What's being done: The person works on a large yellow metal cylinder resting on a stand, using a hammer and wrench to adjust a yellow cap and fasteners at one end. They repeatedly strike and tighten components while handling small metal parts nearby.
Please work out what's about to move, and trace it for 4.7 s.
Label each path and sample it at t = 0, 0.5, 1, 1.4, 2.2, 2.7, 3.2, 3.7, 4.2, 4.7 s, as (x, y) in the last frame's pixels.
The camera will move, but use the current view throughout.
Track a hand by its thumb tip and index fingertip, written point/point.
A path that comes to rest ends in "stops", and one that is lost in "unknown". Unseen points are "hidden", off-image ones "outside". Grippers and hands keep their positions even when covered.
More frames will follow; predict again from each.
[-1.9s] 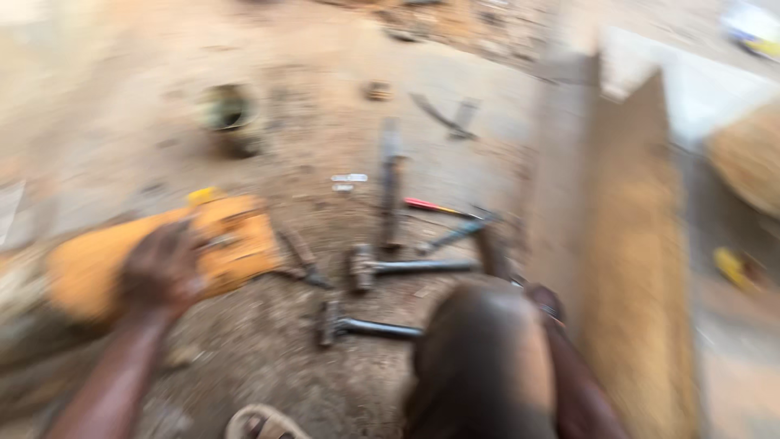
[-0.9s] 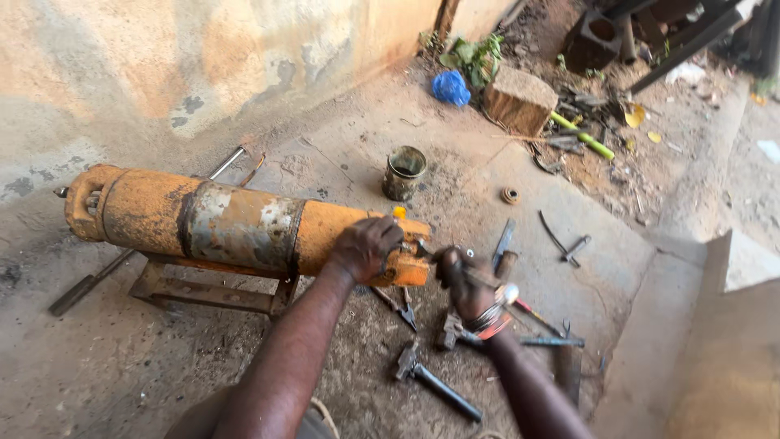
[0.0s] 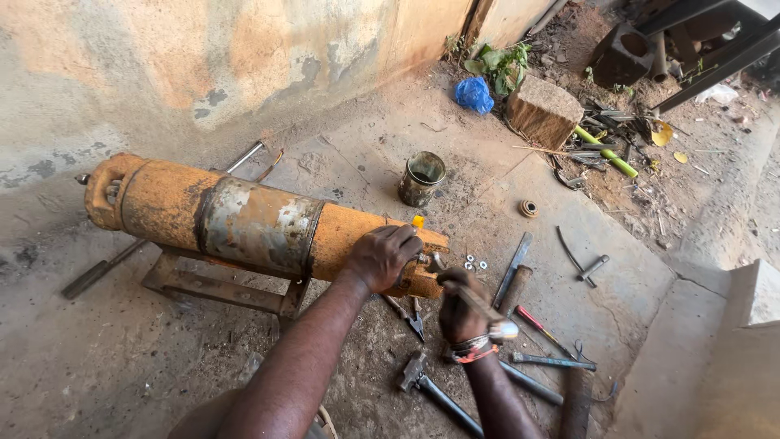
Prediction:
steel combination wrench: (473, 299) (481, 291) (482, 292) (482, 234) (453, 308) (458, 303) (457, 309) (461, 303) (461, 237) (488, 252)
right hand: (451, 278)/(445, 278) (453, 261)/(448, 262) (451, 261)/(446, 263) (452, 244)/(447, 246) (437, 286)/(438, 284) (441, 280)/(438, 281) (439, 283)/(438, 282) (441, 267)/(439, 267) (445, 247)/(440, 251) (461, 246)/(453, 248)

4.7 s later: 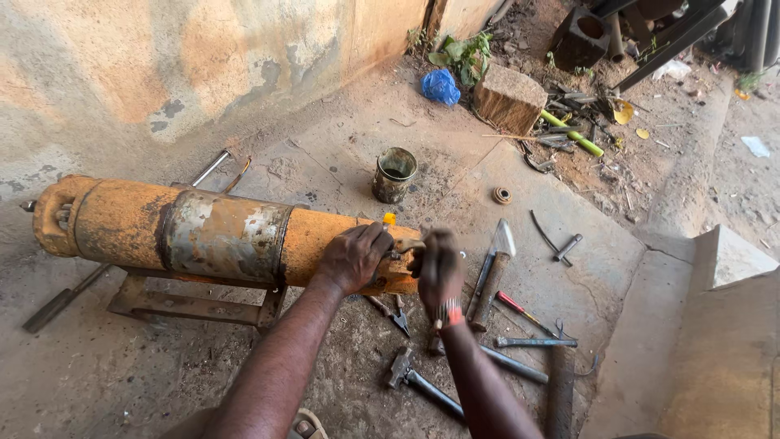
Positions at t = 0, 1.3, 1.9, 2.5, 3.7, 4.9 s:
large yellow metal cylinder: (228, 239) (224, 243) (222, 243) (231, 244) (246, 252) (249, 242)
steel combination wrench: (459, 241) (432, 225) (424, 293) (482, 277) (482, 371) (478, 361)
small yellow-handled screwdriver: (389, 219) (388, 220) (389, 222) (386, 225) (391, 226) (419, 309)
left hand: (371, 236)/(382, 235) (371, 242)/(381, 235) (377, 254)/(382, 242) (376, 255)/(377, 249) (389, 256)/(376, 259) (381, 246)/(374, 246)
right hand: (432, 239)/(425, 241) (418, 237)/(416, 236) (407, 281)/(399, 265) (472, 287)/(468, 288) (454, 317)/(461, 314) (422, 283)/(411, 298)

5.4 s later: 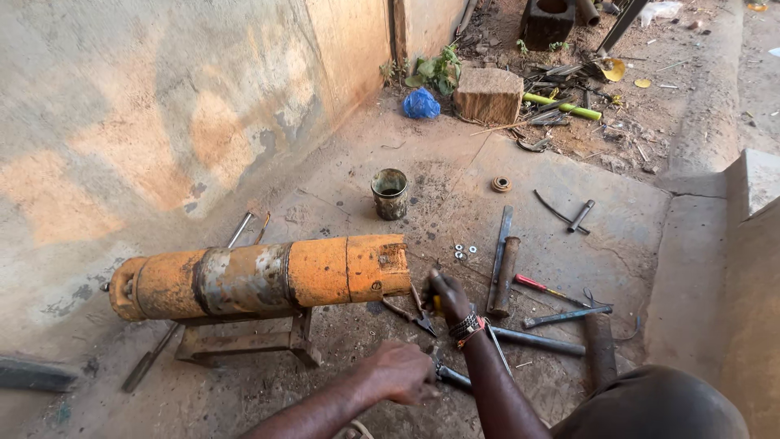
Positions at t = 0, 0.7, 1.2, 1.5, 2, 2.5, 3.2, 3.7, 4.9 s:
large yellow metal cylinder: (253, 278) (256, 286) (253, 273) (252, 276) (233, 288) (233, 288) (246, 281) stops
small yellow-handled screwdriver: (436, 301) (400, 313) (379, 321) (387, 309) (410, 273) (389, 283) (394, 268) hidden hidden
left hand: (417, 391)/(407, 388) (393, 301)/(393, 238) (397, 265)/(396, 245) (391, 257)/(387, 229) (397, 243)/(400, 239) (384, 232)/(386, 235) (379, 256)/(376, 254) (382, 262)/(376, 254) (376, 269)/(375, 267)
right hand: (433, 274)/(426, 291) (396, 263)/(385, 258) (409, 290)/(395, 284) (438, 248)/(421, 259) (417, 231)/(401, 270) (391, 288)/(383, 304) (402, 277)/(393, 264) (374, 294)/(383, 285) (389, 291)/(386, 287)

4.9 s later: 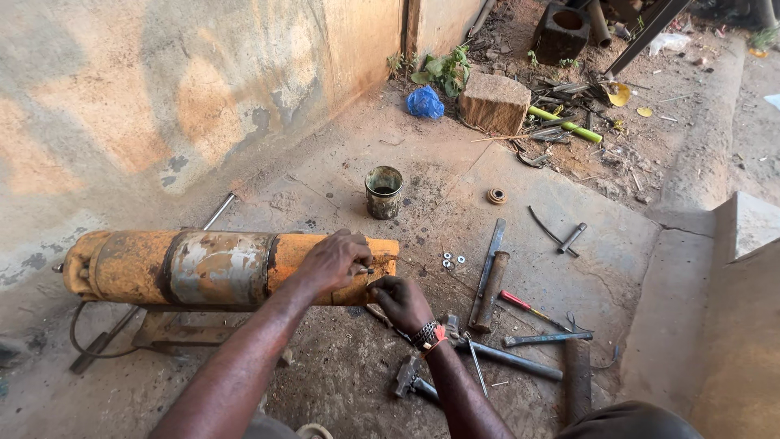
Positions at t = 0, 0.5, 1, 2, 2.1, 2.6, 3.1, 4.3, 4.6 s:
small yellow-handled screwdriver: hidden (375, 239) (369, 276) (372, 246) (376, 243) (375, 258) (374, 274) hidden hidden
left hand: (363, 269)/(363, 267) (361, 278)/(363, 278) (350, 264)/(358, 269) (353, 277)/(359, 277) (356, 278)/(360, 276) (348, 270)/(360, 268) (348, 266)/(362, 269) (354, 265)/(355, 272) (338, 267)/(361, 268)
right hand: (375, 295)/(372, 290) (369, 243)/(370, 241) (370, 295)/(374, 276) (371, 247)/(370, 246) (371, 246)/(369, 242) (374, 295)/(373, 282) (373, 275)/(372, 271) (392, 285)/(375, 270) (375, 285)/(371, 283)

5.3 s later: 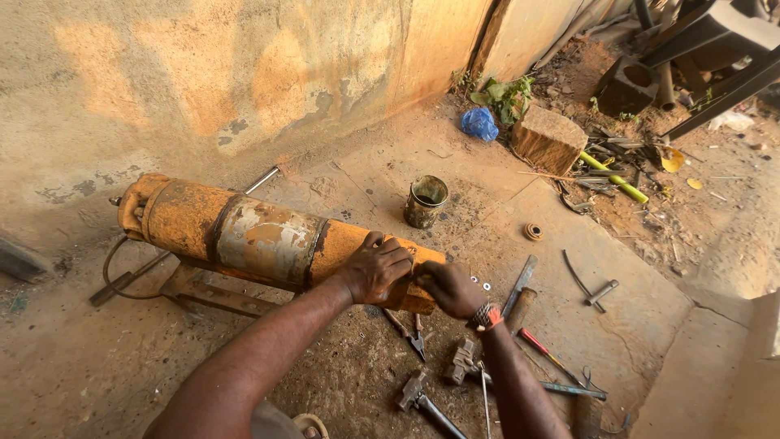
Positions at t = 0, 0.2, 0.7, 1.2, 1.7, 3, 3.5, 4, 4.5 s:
large yellow metal cylinder: (274, 241) (274, 239) (272, 232) (297, 218) (299, 216) (270, 240) (279, 237) (312, 224) (370, 219)
left hand: (390, 277)/(404, 271) (397, 279)/(405, 275) (394, 270)/(399, 266) (404, 270)/(399, 273) (407, 270)/(401, 270) (402, 280)/(401, 272) (403, 271)/(396, 272) stops
right hand: (418, 278)/(417, 280) (412, 252)/(414, 254) (467, 233)/(464, 225) (486, 285)/(487, 279) (482, 264)/(484, 264) (416, 295)/(414, 280) (474, 303)/(471, 298) (437, 324)/(433, 319) (364, 349)/(363, 342)

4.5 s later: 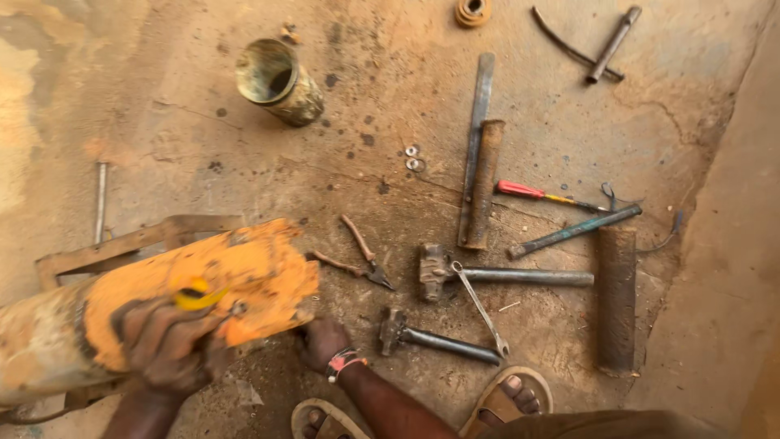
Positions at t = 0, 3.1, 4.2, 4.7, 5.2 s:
large yellow metal cylinder: (37, 348) hidden (30, 401) stops
small yellow-handled screwdriver: (200, 295) hidden (210, 308) (202, 314) (207, 309)
right hand: (298, 337)/(296, 326) (344, 103)/(352, 104) (279, 319)/(274, 306) (283, 303)/(278, 292) (280, 302)/(284, 296)

